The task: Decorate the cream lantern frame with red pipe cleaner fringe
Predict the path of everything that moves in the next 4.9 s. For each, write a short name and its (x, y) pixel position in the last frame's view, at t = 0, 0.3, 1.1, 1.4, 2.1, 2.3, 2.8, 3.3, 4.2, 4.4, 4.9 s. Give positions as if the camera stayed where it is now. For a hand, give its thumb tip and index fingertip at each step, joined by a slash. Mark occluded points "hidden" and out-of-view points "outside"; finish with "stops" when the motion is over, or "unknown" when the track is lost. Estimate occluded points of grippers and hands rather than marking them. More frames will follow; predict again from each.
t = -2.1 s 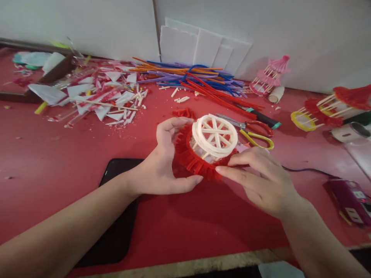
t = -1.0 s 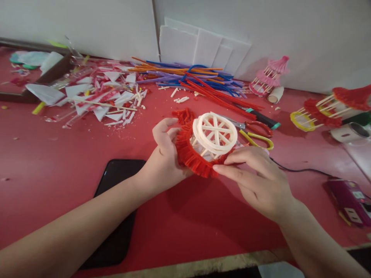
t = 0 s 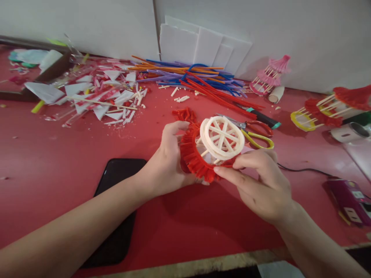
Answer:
left hand: (209, 181)/(192, 128) (209, 176)/(190, 128) (204, 180)/(200, 170) (209, 190)/(198, 171) (209, 185)/(204, 168) (208, 183)/(203, 167) (207, 181)/(203, 167) (206, 185)/(203, 168) (204, 181)/(205, 170) stops
right hand: (226, 170)/(221, 173) (222, 173)/(219, 176) (222, 172)/(220, 177) (226, 171)/(217, 175) (221, 175)/(214, 175) (224, 173)/(214, 174) (213, 180)/(211, 183) (212, 180)/(210, 182) (214, 183)/(211, 185) stops

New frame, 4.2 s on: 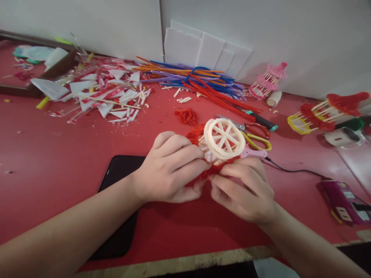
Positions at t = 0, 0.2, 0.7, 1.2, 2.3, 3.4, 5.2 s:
pink hot glue gun: (253, 154) (253, 154) (253, 154) (253, 154) hidden hidden (281, 173)
left hand: (206, 178)/(207, 167) (205, 177)/(207, 167) (207, 177)/(207, 167) (206, 177)/(207, 167) (204, 174)/(206, 171) (201, 173)/(210, 169) (199, 172)/(209, 172)
right hand: (216, 180)/(213, 182) (216, 179)/(214, 182) (217, 179)/(215, 182) (215, 177)/(213, 179) (224, 172)/(221, 166) (222, 175)/(218, 167) (267, 173)/(260, 170)

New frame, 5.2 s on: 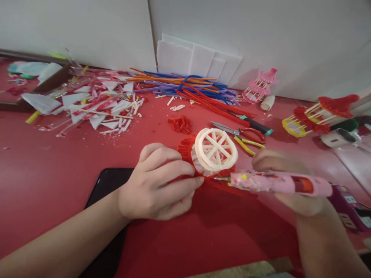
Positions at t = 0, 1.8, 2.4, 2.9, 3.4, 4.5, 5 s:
pink hot glue gun: (275, 183) (265, 181) (266, 179) (281, 175) hidden (241, 159) (241, 159)
right hand: (261, 183)/(255, 179) (260, 183)/(264, 185) (261, 184)/(269, 186) (272, 182)/(283, 185) unknown

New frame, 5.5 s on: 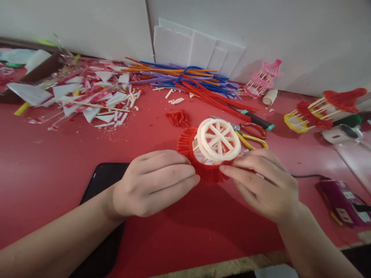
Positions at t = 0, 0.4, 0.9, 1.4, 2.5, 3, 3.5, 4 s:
pink hot glue gun: (242, 154) (242, 154) (242, 154) (242, 154) (242, 154) (252, 165) (261, 169) (278, 178)
left hand: (185, 183)/(194, 182) (182, 181)/(193, 178) (190, 179)/(199, 178) (200, 176)/(206, 173) (197, 176)/(204, 175) (201, 176)/(204, 178) (197, 180)/(205, 174) (200, 177)/(204, 175)
right hand: (233, 171)/(222, 172) (231, 174)/(220, 174) (232, 172)/(219, 174) (227, 177)/(215, 176) (244, 180)/(236, 175) (268, 167)/(253, 155) unknown

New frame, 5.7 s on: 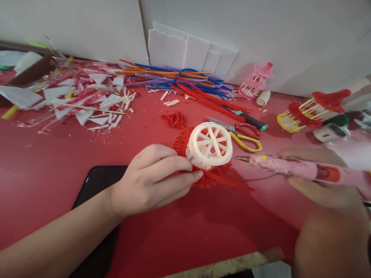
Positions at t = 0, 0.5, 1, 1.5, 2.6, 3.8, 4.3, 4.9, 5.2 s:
cream lantern frame with red fringe: (206, 151) (206, 144) (207, 142) (208, 143) (208, 142) (208, 140) (208, 141) (209, 144) (208, 145)
pink hot glue gun: (301, 169) (243, 170) (245, 175) stops
left hand: (192, 178)/(197, 177) (186, 170)/(193, 169) (184, 164)/(193, 165) (184, 166)/(193, 164) (184, 166)/(193, 164) (185, 165)/(194, 165) (190, 173)/(200, 170) (185, 172)/(196, 171) (181, 170)/(191, 168)
right hand: (281, 172)/(275, 161) (259, 168)/(246, 159) (228, 151)/(222, 155) (226, 149)/(243, 157) (227, 143)/(232, 144) (224, 162)/(217, 166) (223, 162)/(214, 164) (218, 165)/(211, 169) (217, 167)/(208, 167)

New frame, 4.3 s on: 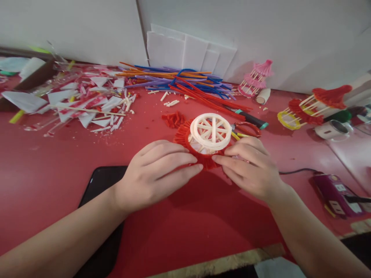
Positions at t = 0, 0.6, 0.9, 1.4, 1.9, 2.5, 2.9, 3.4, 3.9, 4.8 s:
left hand: (190, 172)/(200, 169) (185, 171)/(196, 170) (182, 169)/(191, 167) (189, 160)/(191, 122) (197, 157)/(221, 134) (191, 156)/(220, 132) (190, 158)/(219, 131) (190, 157)/(219, 131) (193, 157)/(220, 131) (193, 157)/(218, 130)
right hand: (222, 161)/(213, 163) (217, 164)/(211, 167) (217, 166)/(208, 166) (215, 167)/(204, 166) (214, 170)/(200, 168) (225, 165)/(218, 158) (227, 154)/(227, 152) (222, 155)/(222, 151) (230, 147)/(228, 134) (227, 144)/(231, 143)

